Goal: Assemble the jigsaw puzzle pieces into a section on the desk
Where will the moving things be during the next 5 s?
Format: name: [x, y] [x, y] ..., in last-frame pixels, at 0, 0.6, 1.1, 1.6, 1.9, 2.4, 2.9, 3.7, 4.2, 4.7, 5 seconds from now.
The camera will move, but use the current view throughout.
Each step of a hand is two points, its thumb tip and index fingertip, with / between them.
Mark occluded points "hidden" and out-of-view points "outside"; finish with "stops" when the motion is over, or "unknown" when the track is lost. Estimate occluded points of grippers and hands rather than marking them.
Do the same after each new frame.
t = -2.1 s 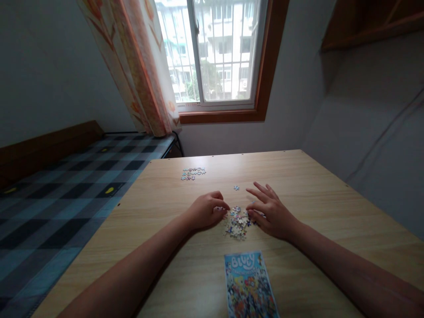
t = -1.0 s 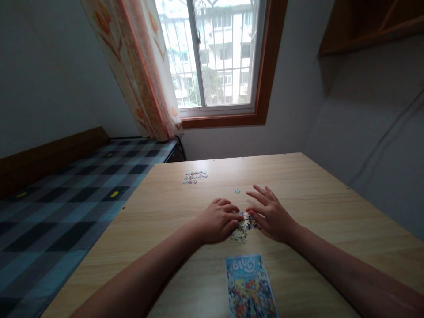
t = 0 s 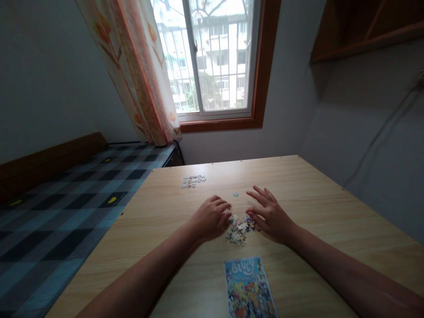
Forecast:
pale jigsaw piece: [230, 210] [221, 203] hidden hidden hidden [210, 201] [210, 201] [199, 186] stops
left hand: [231, 213]/[234, 212] [217, 207]/[219, 207] [218, 204]/[220, 205] [215, 205]/[214, 206] [215, 205]/[215, 209] [210, 202]/[211, 203] [207, 207]/[208, 210] [205, 193]/[200, 191] stops
right hand: [251, 213]/[248, 215] [252, 214]/[249, 216] [251, 215]/[248, 216] [252, 214]/[249, 216] [252, 214]/[249, 216] [253, 214]/[250, 216] [253, 215]/[249, 217] [259, 206]/[254, 207] stops

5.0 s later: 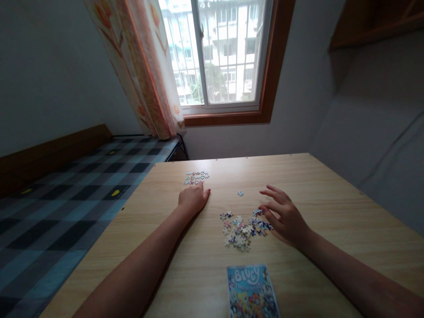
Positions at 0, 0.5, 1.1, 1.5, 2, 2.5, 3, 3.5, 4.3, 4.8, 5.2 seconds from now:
dark-patterned jigsaw piece: [229, 214] [229, 214] [229, 216] [214, 191] [212, 189] [210, 187] [207, 182] stops
left hand: [209, 190]/[201, 188] [209, 189]/[204, 185] [219, 213]/[232, 216] [211, 192]/[215, 188] [215, 196]/[216, 195] [218, 199]/[212, 194] [216, 192]/[209, 190] [216, 192]/[208, 186] [216, 192]/[208, 184] [218, 194]/[214, 200] [219, 197]/[214, 204]
right hand: [264, 209]/[260, 210] [264, 208]/[260, 210] [265, 208]/[261, 209] [265, 209]/[260, 210] [263, 210]/[259, 211] [262, 210]/[258, 211] [260, 211]/[256, 213] [259, 211]/[255, 213] [262, 206]/[258, 208] [271, 190]/[267, 195] [273, 187]/[265, 195]

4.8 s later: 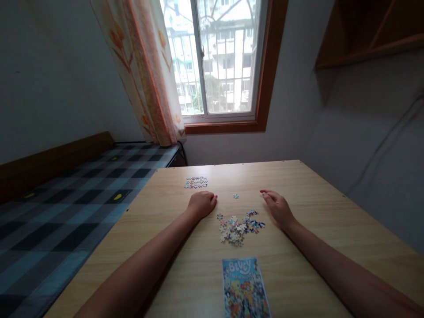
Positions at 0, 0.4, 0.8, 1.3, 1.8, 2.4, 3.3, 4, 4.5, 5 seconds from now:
light greenish jigsaw piece: hidden hidden hidden hidden [235, 217] [220, 203] [187, 194] stops
left hand: [216, 197]/[212, 203] [217, 200]/[212, 206] [220, 206]/[220, 210] [233, 223]/[239, 226] [235, 219]/[238, 219] [220, 203]/[220, 205] [187, 196]/[188, 193] [184, 194]/[185, 195] stops
right hand: [264, 193]/[260, 198] [265, 190]/[259, 198] [262, 194]/[258, 204] [258, 200]/[254, 207] stops

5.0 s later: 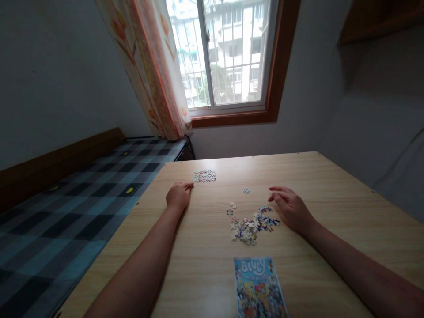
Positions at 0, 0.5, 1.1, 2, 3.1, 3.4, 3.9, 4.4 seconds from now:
left hand: [191, 186]/[193, 185] [195, 187]/[195, 185] [196, 190]/[195, 188] [215, 195]/[207, 203] [228, 210]/[214, 215] [228, 213]/[214, 216] [228, 214]/[214, 217] [233, 219]/[214, 221]
right hand: [274, 194]/[270, 202] [275, 194]/[270, 201] [275, 194]/[270, 202] [269, 207]/[263, 204] [274, 202]/[270, 201] [276, 217]/[274, 217] [274, 227]/[271, 231] [256, 232]/[251, 228]

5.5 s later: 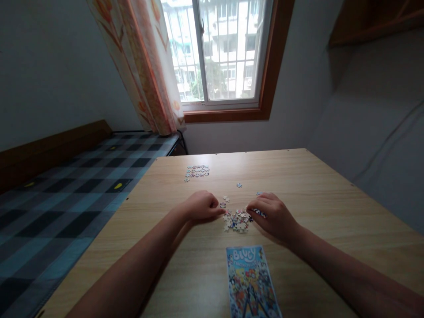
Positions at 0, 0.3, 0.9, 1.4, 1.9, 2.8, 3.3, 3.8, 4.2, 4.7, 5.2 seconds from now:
dark reddish jigsaw piece: hidden hidden [236, 205] [197, 191] [197, 189] [197, 185] [196, 184] [192, 179] stops
left hand: [225, 210]/[208, 215] [232, 204]/[223, 209] [233, 201]/[236, 204] [193, 185]/[195, 185] [206, 201]/[201, 202] [208, 195]/[198, 188] [206, 194]/[195, 187] [201, 188]/[192, 184] [200, 187]/[191, 181] [200, 187]/[190, 180] [211, 188]/[206, 184]
right hand: [248, 211]/[248, 214] [250, 210]/[247, 211] [248, 218]/[246, 211] [257, 211]/[250, 209] [256, 213]/[248, 212] [255, 214]/[247, 213] [255, 214]/[246, 214] [254, 214]/[246, 213] [255, 214]/[246, 213] [255, 213]/[247, 212] [259, 206]/[253, 205]

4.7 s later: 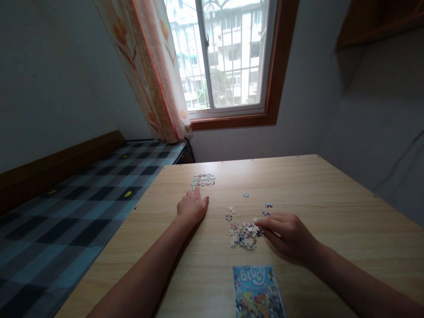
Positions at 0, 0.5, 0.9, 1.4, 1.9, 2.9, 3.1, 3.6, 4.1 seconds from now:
cream jigsaw piece: hidden hidden hidden hidden hidden [233, 244] [236, 248] [234, 256] [233, 251]
left hand: [206, 197]/[196, 189] [217, 198]/[212, 193] [231, 225]/[216, 226] [228, 224]/[217, 227] [231, 223]/[214, 222] [232, 242]/[218, 237] [235, 247]/[222, 243] [232, 256]/[220, 249] [231, 245]/[219, 243]
right hand: [263, 228]/[255, 226] [268, 220]/[261, 218] [261, 227]/[252, 223] [259, 240]/[253, 239] [252, 236]/[240, 227] [255, 241]/[255, 241] [256, 249]/[258, 247] [257, 239]/[257, 237] [259, 233]/[258, 234]

